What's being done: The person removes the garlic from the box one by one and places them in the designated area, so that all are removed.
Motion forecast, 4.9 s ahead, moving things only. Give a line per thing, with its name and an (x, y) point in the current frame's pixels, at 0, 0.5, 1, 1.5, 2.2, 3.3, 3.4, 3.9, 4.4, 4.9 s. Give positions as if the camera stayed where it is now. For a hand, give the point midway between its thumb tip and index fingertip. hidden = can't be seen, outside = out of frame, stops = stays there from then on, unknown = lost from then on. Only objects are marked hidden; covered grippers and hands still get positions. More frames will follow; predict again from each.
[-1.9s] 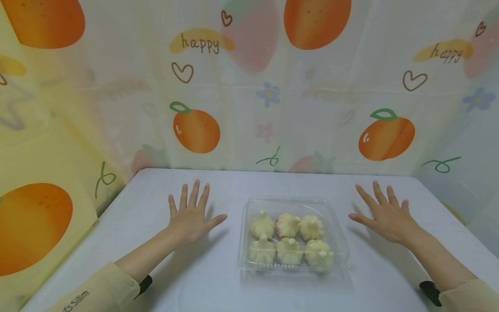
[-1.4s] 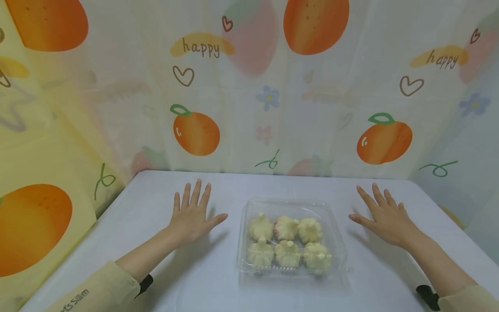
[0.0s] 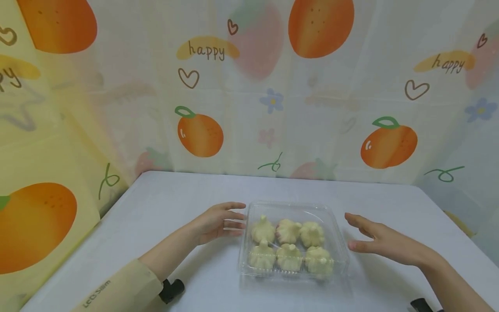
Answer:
right hand: (341, 226) (337, 238) (333, 240) (333, 245) stops

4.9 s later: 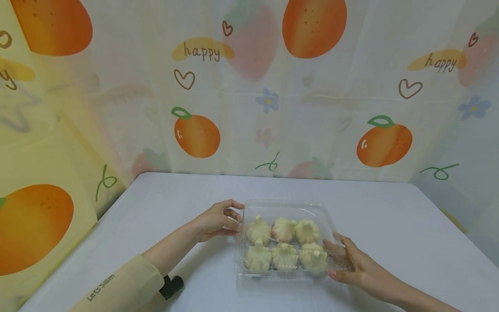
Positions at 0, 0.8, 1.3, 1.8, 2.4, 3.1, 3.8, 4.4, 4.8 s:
right hand: (325, 244) (323, 249) (325, 250) (326, 249) (327, 252) (329, 254) (332, 253) (331, 253) (332, 247)

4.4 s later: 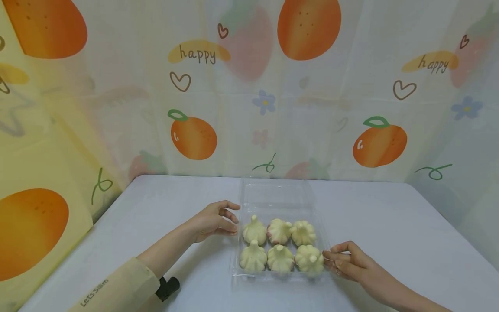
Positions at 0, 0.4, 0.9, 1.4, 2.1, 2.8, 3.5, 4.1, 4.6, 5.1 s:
right hand: (328, 254) (329, 247) (323, 228) (311, 222) (307, 237) (306, 255) (302, 261) (298, 260) (299, 255) (304, 246)

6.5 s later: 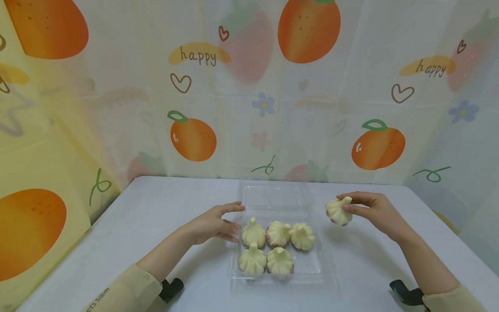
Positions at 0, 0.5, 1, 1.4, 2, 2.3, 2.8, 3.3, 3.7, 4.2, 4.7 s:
white garlic bulb: (339, 211) (346, 207) (352, 207) (355, 211) (357, 215) (357, 215) (357, 216) (356, 217) stops
right hand: (334, 202) (342, 197) (347, 196) (348, 200) (349, 205) (349, 206) (351, 208) (350, 208) (348, 209) (347, 200) (332, 195)

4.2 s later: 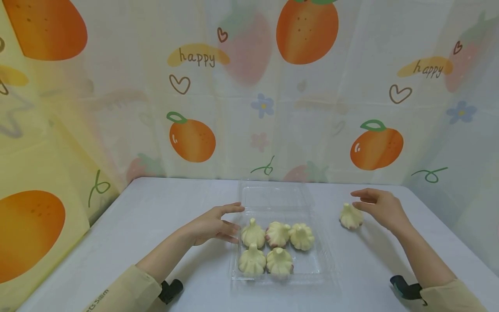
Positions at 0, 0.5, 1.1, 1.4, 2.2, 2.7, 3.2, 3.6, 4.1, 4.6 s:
right hand: (346, 200) (331, 195) (307, 206) (299, 215) (277, 238) (272, 245) (270, 253) (269, 258) stops

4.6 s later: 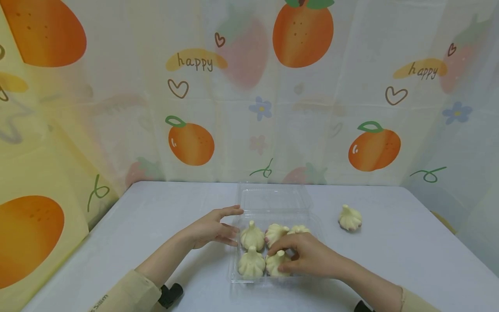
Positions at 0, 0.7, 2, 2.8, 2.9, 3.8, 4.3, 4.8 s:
white garlic bulb: (278, 264) (280, 260) (309, 218) (336, 195) (340, 193) (371, 193) (375, 200) (375, 209)
right hand: (267, 262) (270, 257) (302, 213) (330, 190) (333, 188) (365, 187) (368, 193) (368, 202)

